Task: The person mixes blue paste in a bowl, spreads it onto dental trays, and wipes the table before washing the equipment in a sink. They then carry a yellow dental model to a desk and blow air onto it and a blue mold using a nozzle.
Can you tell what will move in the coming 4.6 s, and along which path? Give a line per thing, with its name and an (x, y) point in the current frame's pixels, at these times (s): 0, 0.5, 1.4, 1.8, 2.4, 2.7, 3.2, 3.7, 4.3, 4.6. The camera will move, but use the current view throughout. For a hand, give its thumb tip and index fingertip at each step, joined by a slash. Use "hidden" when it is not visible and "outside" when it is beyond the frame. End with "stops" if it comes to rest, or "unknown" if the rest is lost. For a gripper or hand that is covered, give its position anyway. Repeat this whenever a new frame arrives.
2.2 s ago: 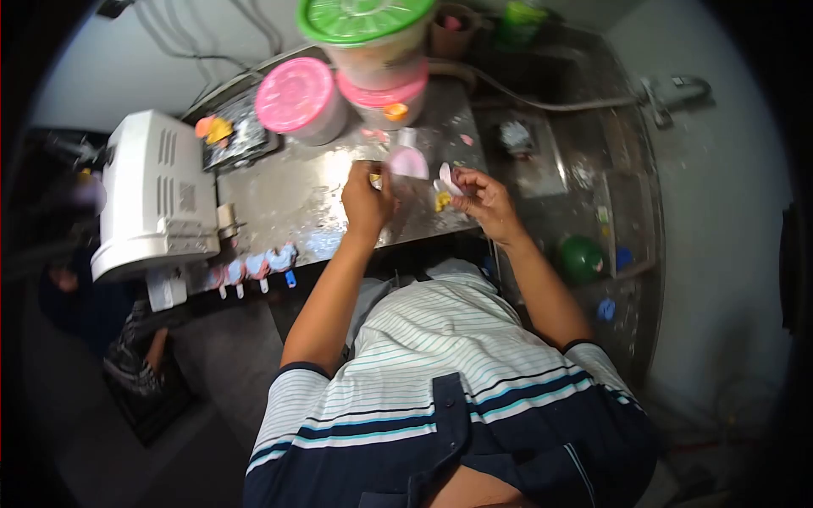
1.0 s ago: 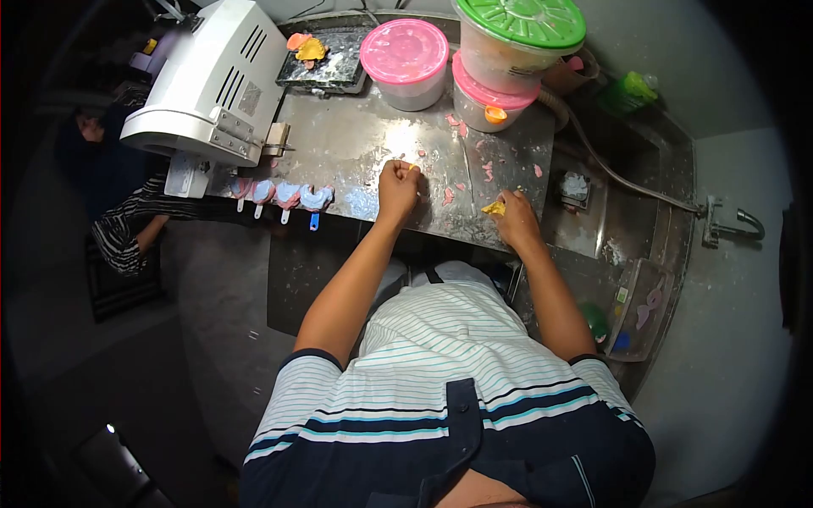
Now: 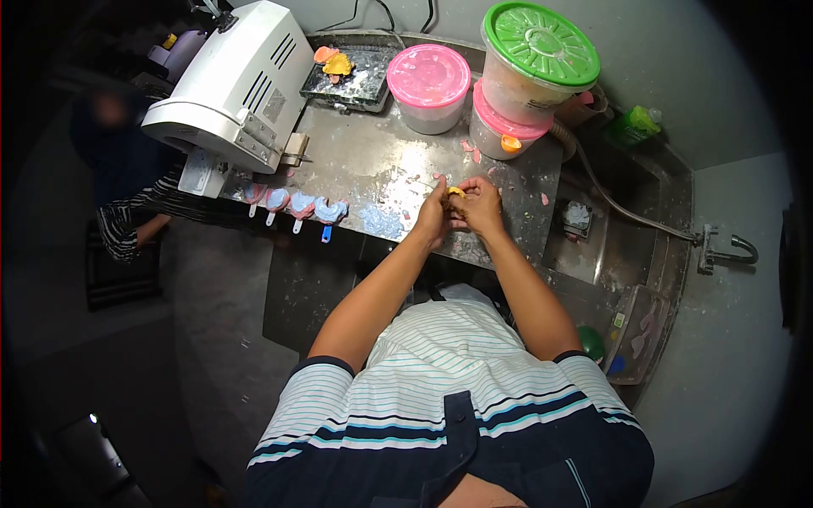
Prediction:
yellow dental cast: (456, 192) (391, 192) (354, 232) (348, 234) (300, 275) (288, 287) (286, 283) (284, 278) (319, 263) (329, 267)
metal carving tool: (446, 192) (410, 193) (375, 235) (367, 235) (320, 271) (307, 284) (305, 281) (304, 277) (340, 265) (351, 268)
left hand: (444, 180)/(462, 193) (381, 175)/(398, 186) (344, 217)/(360, 225) (336, 221)/(353, 227) (285, 264)/(301, 267) (273, 277)/(288, 280) unknown
right hand: (450, 197)/(458, 188) (455, 160)/(463, 143) (483, 210)/(484, 185) (514, 194)/(540, 173) (352, 265)/(347, 232) (356, 262)/(349, 230) (441, 208)/(459, 176) (371, 213)/(381, 183) (560, 214)/(576, 213) (548, 192)/(560, 188)

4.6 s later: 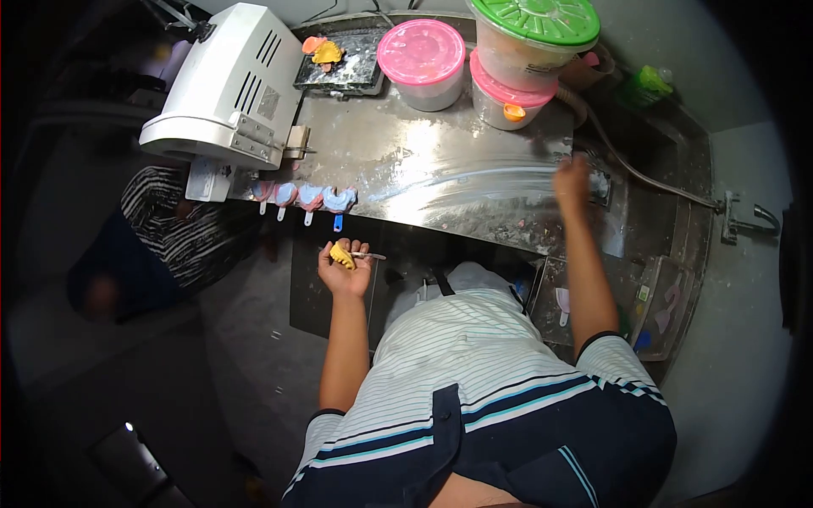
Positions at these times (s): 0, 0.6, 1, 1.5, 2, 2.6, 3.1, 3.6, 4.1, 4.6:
yellow dental cast: (342, 257) (342, 273) (364, 247) (366, 228) (375, 219) (373, 224) (377, 222) (355, 255) (359, 248) (535, 177)
metal carving tool: (363, 255) (361, 272) (384, 249) (381, 232) (390, 222) (392, 223) (396, 224) (379, 255) (378, 253) (545, 208)
left hand: (329, 242)/(343, 249) (329, 260)/(344, 266) (349, 233)/(364, 241) (354, 212)/(367, 220) (363, 201)/(377, 210) (359, 208)/(378, 216) (363, 208)/(380, 216) (340, 241)/(356, 248) (346, 233)/(362, 241) (538, 161)/(541, 180)
right hand: (562, 161)/(574, 156) (464, 176)/(477, 147) (596, 177)/(605, 181) (539, 194)/(558, 168) (717, 210)/(732, 232) (722, 213)/(724, 237) (656, 179)/(646, 173) (621, 178)/(615, 169) (610, 183)/(602, 172) (607, 177)/(606, 174)

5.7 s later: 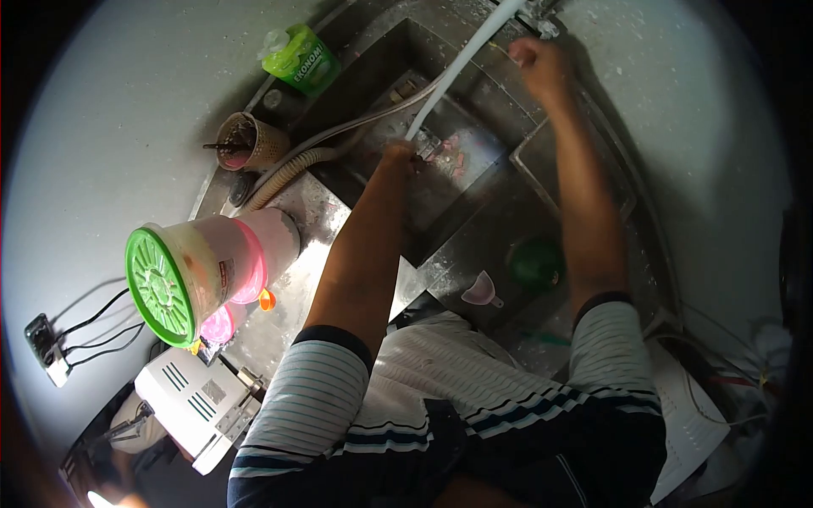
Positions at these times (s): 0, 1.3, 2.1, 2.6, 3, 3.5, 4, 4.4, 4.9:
small yellow dental cast piece: hidden hidden (305, 320) (323, 351) (319, 352) hidden hidden hidden hidden
yellow dental cast: hidden (359, 263) (353, 307) (328, 346) (327, 351) (313, 341) (321, 348) (329, 355) (330, 373)
metal carving tool: hidden hidden (316, 300) (316, 300) (316, 300) (316, 300) (316, 300) (329, 338) (329, 361)
dark blue impression tray: (591, 225) (591, 225) (591, 225) (591, 225) (591, 225) (591, 225) (592, 225) (587, 206) (615, 207)
left hand: (403, 142)/(404, 146) (333, 254)/(355, 254) (315, 321)/(299, 312) (332, 353)/(323, 340) (314, 359)/(314, 345) (320, 329)/(324, 335) (339, 311)/(333, 316) (339, 343)/(346, 344) (335, 360)/(344, 359)
right hand: (514, 52)/(513, 48) (362, 263)/(356, 246) (357, 314)/(354, 297) (337, 359)/(329, 340) (338, 366)/(327, 346) (420, 334)/(413, 292) (593, 220)/(604, 204) (591, 217)/(590, 205) (610, 211)/(620, 205)

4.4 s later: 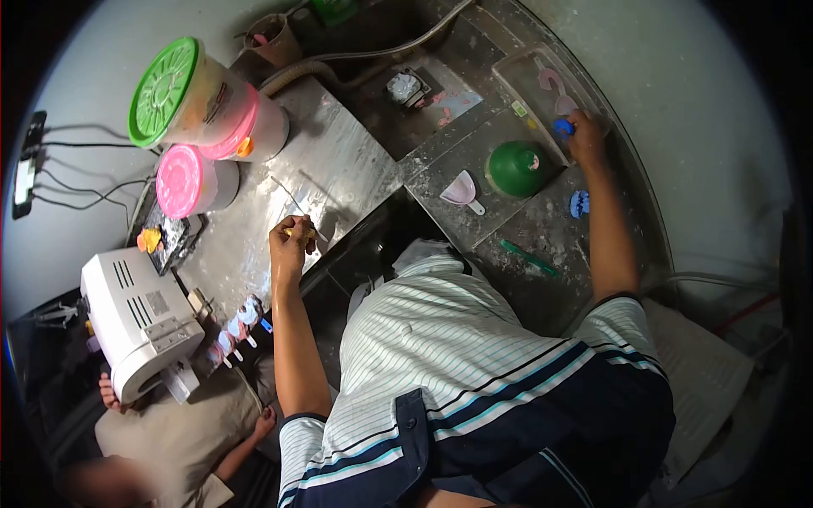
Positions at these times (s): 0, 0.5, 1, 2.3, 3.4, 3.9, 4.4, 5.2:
yellow dental cast: (291, 231) (286, 256) (291, 257) (293, 426) hidden hidden hidden (347, 453)
metal carving tool: (296, 203) (290, 233) hidden (273, 419) (238, 403) (268, 418) (275, 427) (334, 479)
dark blue impression tray: (563, 128) (587, 123) (609, 217) (326, 419) (217, 349) (163, 202) (141, 222) (153, 216)
light blue dental model: (579, 203) (579, 203) (579, 203) (303, 418) (269, 389) (293, 398) (296, 405) (334, 452)
left hand: (305, 215)/(312, 223) (296, 237)/(305, 242) (302, 238)/(311, 244) (297, 421)/(303, 418) (253, 403)/(256, 386) (286, 417)/(281, 400) (293, 422)/(284, 409) (343, 467)/(332, 459)
right hand: (567, 139)/(566, 126) (584, 127)/(592, 121) (602, 199)/(607, 194) (305, 413)/(305, 400) (218, 366)/(220, 362) (164, 230)/(158, 218) (137, 246)/(141, 242) (146, 237)/(150, 235)

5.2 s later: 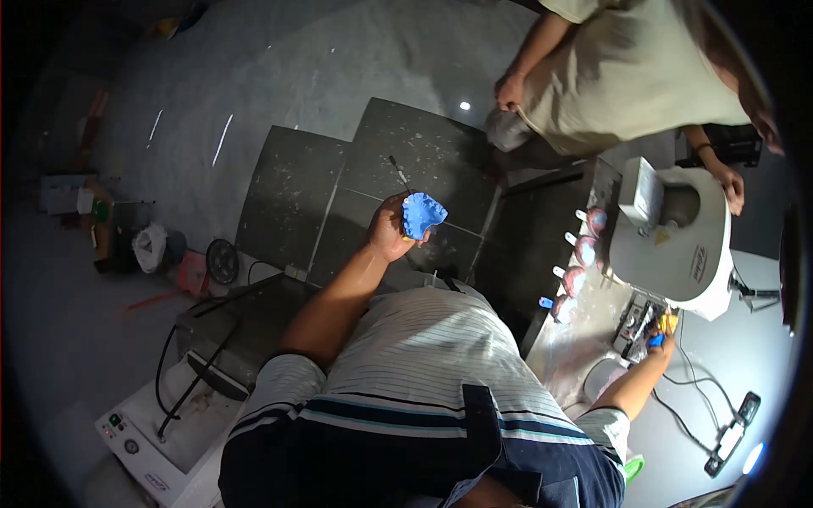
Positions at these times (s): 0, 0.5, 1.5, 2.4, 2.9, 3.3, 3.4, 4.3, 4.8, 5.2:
yellow dental cast: (408, 237) (268, 161) (126, 137) (91, 115) (86, 101) (85, 89) (86, 88) hidden hidden hidden
metal carving tool: (401, 174) (262, 121) (117, 142) (85, 121) (83, 102) (84, 90) (84, 88) (94, 58) (105, 36) hidden
dark blue impression tray: (656, 340) (598, 355) (141, 56) (99, 70) (99, 66) (84, 71) (81, 74) (89, 55) hidden hidden
light blue dental model: (422, 215) (279, 139) (125, 132) (90, 114) (86, 98) (87, 86) (87, 84) (94, 59) (105, 37) (110, 31)
bunch of yellow and orange dental models: (666, 323) (621, 321) (140, 58) (98, 74) (99, 67) (84, 74) (81, 77) (88, 57) hidden hidden
left hand: (396, 194)/(419, 202) (261, 130)/(277, 132) (119, 140)/(123, 133) (87, 118)/(89, 114) (84, 101)/(86, 98) (85, 88)/(87, 86) (86, 86)/(87, 84) (96, 57)/(98, 55) (103, 40)/(106, 37) (117, 28)/(118, 28)
right hand: (664, 317)/(662, 314) (627, 313)/(626, 297) (135, 59)/(139, 62) (96, 74)/(97, 76) (97, 67)/(100, 68) (82, 75)/(83, 76) (80, 77)/(80, 79) (87, 57)/(88, 57) unknown

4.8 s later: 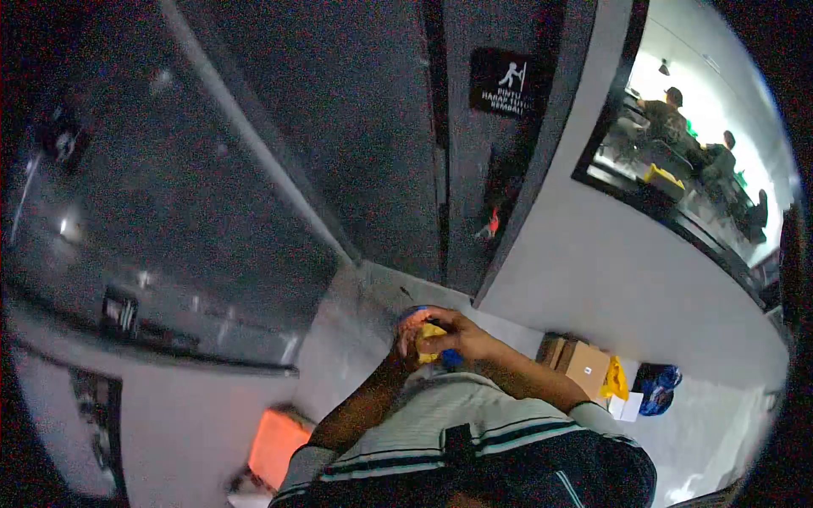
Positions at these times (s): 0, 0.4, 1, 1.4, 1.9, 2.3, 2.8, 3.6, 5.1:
metal carving tool: (408, 296) hidden hidden hidden hidden (508, 101) (477, 77) (485, 59) (457, 27)
dark blue impression tray: (450, 358) (434, 229) (403, 209) (435, 220) (499, 156) (506, 97) (494, 73) (499, 54) (510, 54)
light blue dental model: (412, 312) (416, 271) (421, 228) (471, 214) (494, 139) (504, 104) (474, 80) (486, 61) (464, 31)
bunch of yellow and orange dental models: (422, 334) (415, 212) (396, 189) (451, 197) (512, 143) (502, 88) (480, 67) (489, 51) (508, 50)
dark door with sign: (426, 140) (426, 140) (398, 79) (322, 32) (315, 10) outside (336, 17) hidden hidden
left hand: (401, 323)/(426, 320) (411, 247)/(424, 255) (417, 243)/(430, 247) (455, 230)/(467, 239) (521, 173)/(520, 183) (504, 108)/(511, 116) (480, 83)/(487, 87) (489, 63)/(496, 66) (461, 29)/(466, 30)
right hand: (425, 349)/(410, 333) (412, 220)/(401, 213) (387, 196)/(393, 181) (443, 195)/(457, 188) (510, 139)/(518, 141) (499, 86)/(499, 88) (481, 65)/(475, 67) (488, 49)/(484, 52) (506, 48)/(508, 52)

